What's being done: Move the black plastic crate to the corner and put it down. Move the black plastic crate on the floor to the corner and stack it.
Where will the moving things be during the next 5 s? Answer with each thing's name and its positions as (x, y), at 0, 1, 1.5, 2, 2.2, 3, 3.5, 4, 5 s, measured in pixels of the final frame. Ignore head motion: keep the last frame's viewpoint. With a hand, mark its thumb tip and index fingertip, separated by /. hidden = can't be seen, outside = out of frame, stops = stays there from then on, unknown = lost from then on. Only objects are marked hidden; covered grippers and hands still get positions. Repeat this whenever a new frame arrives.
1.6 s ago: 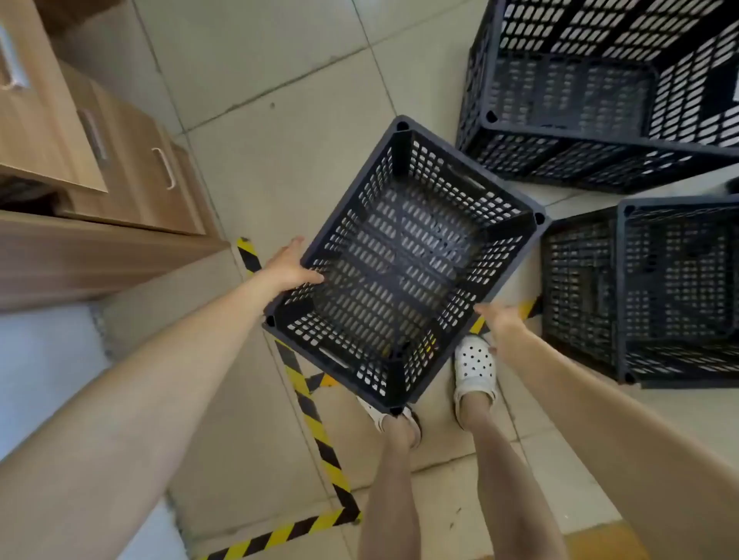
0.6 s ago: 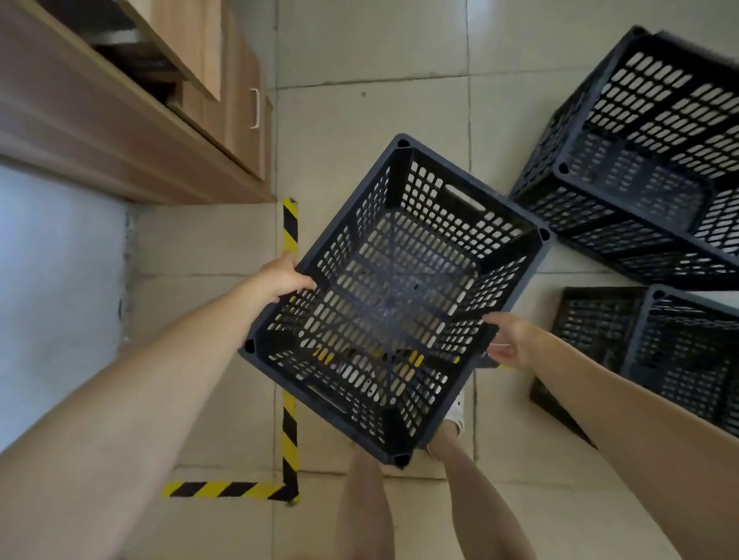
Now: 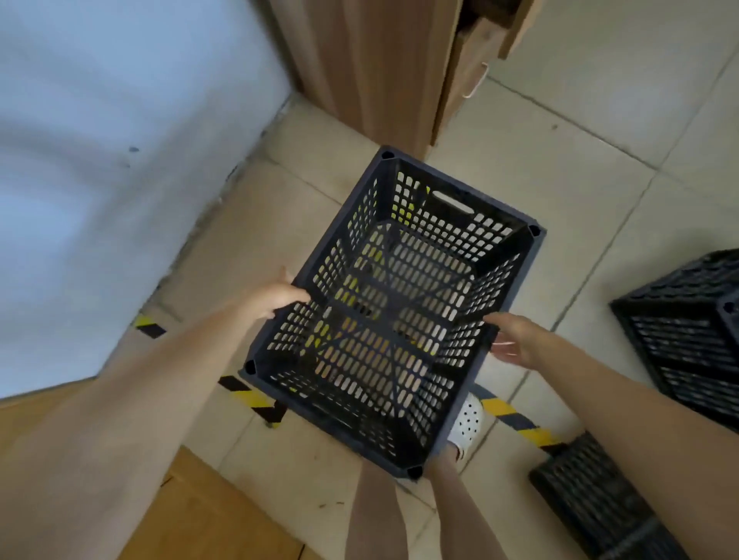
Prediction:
black plastic crate: (393, 314) (244, 281) (252, 245) (257, 236) (256, 235) (262, 245) (262, 245) (262, 245) hidden
left hand: (308, 299)/(288, 276) (137, 352)/(136, 359) (183, 319)/(176, 325) (215, 300)/(205, 309) (210, 293)/(209, 303) (79, 159)/(77, 147) outside outside unknown
right hand: (483, 320)/(485, 329) (239, 193)/(264, 193) (225, 158)/(244, 156) (234, 166)/(245, 160) (229, 165)/(247, 160) (116, 103)/(121, 110) outside outside unknown

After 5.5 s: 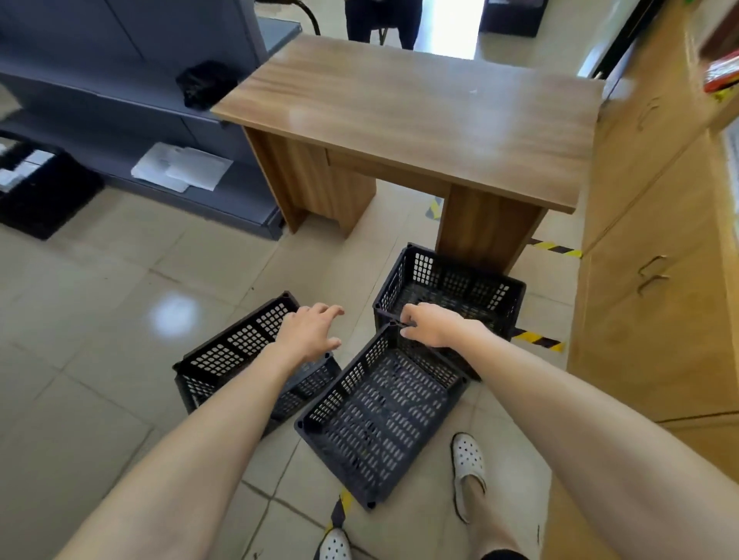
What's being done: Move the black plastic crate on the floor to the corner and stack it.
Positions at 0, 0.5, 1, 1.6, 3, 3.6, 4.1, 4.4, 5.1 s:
black plastic crate: (383, 413) (383, 413) (383, 413) (391, 405) (377, 406) (300, 400) (178, 490) outside outside
left hand: (343, 340)/(343, 309) (417, 320)/(411, 301) (391, 361)/(391, 341) (380, 377)/(366, 346) (339, 344)/(323, 351) (201, 381)/(183, 401) outside outside unknown
right hand: (402, 330)/(405, 320) (466, 314)/(467, 313) (444, 356)/(444, 355) (449, 398)/(467, 395) (439, 382)/(456, 389) (354, 315)/(377, 305) (169, 366)/(197, 348) (29, 496)/(44, 495) outside

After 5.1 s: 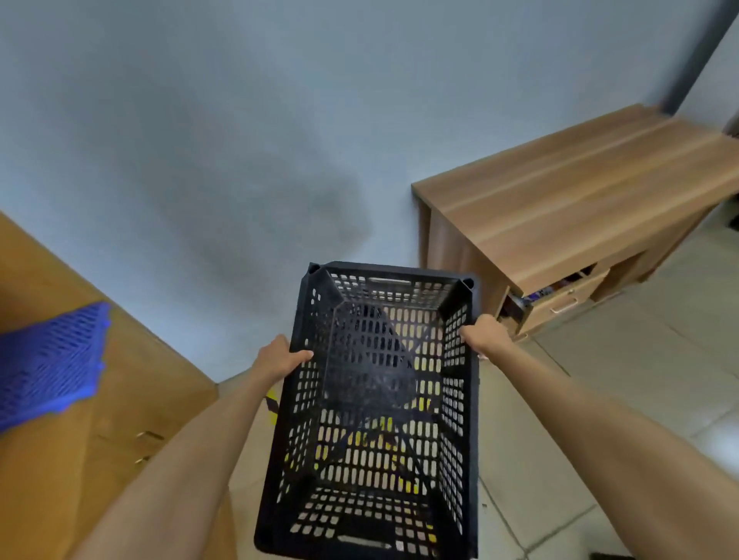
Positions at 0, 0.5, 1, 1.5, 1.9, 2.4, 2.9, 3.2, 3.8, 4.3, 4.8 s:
black plastic crate: (375, 410) (341, 323) (352, 284) (342, 292) (341, 291) (343, 293) (334, 297) (338, 295) (345, 295) (352, 280) (352, 280)
left hand: (312, 350)/(291, 352) (283, 317)/(264, 323) (307, 296)/(287, 305) (302, 301)/(285, 307) (301, 298)/(294, 299) (297, 304)/(292, 297) (288, 309)/(281, 302) (291, 308)/(286, 300) (298, 308)/(292, 301) (320, 274)/(315, 260) (368, 236)/(376, 217)
right hand: (463, 329)/(471, 337) (393, 269)/(399, 271) (389, 248)/(393, 247) (376, 260)/(377, 257) (376, 283)/(379, 266) (389, 281)/(386, 274) (380, 285)/(377, 278) (382, 284)/(381, 276) (388, 283)/(387, 274) (367, 261)/(363, 252) (404, 234)/(401, 221)

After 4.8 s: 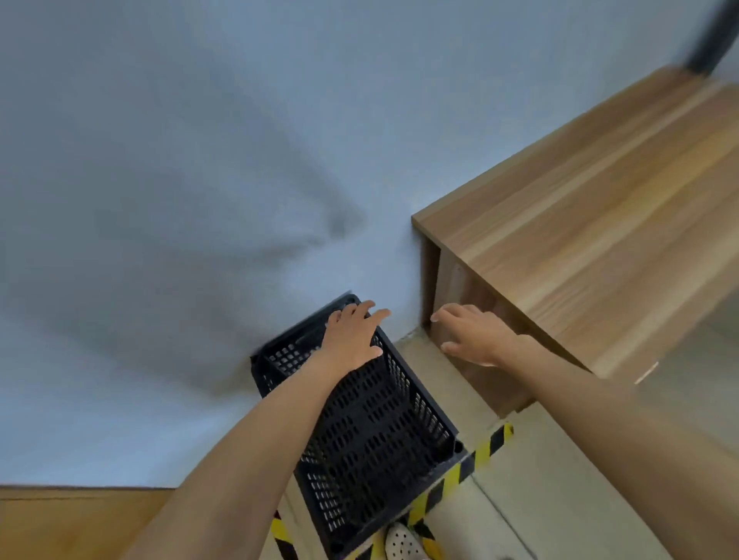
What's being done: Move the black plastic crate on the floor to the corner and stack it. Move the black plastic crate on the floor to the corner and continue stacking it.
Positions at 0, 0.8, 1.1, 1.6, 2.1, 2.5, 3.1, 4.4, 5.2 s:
left hand: (381, 347)/(388, 309) outside outside unknown
right hand: (443, 344)/(430, 315) outside unknown

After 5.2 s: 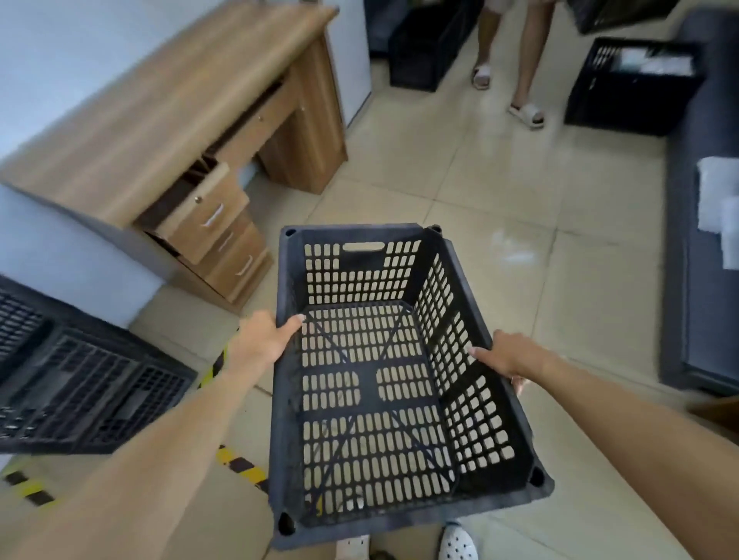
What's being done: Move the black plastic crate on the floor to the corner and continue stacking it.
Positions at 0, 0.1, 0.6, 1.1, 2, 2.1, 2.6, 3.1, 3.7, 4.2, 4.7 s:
black plastic crate: (393, 381) (373, 364) (63, 350) outside outside outside outside outside outside outside outside
left hand: (302, 310)/(280, 332) (266, 287)/(245, 313) outside outside outside outside outside outside outside outside outside
right hand: (468, 344)/(492, 352) (455, 321)/(480, 328) (182, 214)/(221, 218) outside outside outside outside outside outside outside outside

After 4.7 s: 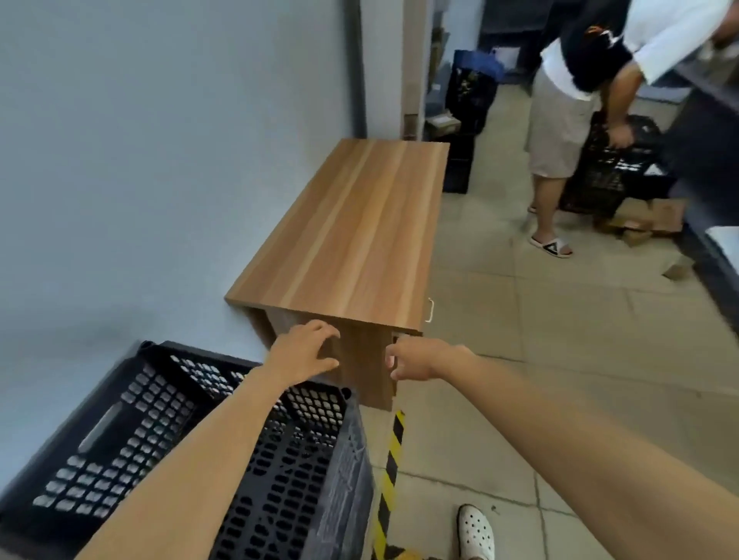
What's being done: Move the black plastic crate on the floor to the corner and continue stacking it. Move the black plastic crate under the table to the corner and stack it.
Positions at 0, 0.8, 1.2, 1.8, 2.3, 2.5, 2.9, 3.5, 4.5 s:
left hand: (339, 362)/(339, 337) outside outside outside outside outside outside outside outside
right hand: (392, 375)/(390, 364) outside outside outside outside outside outside outside outside

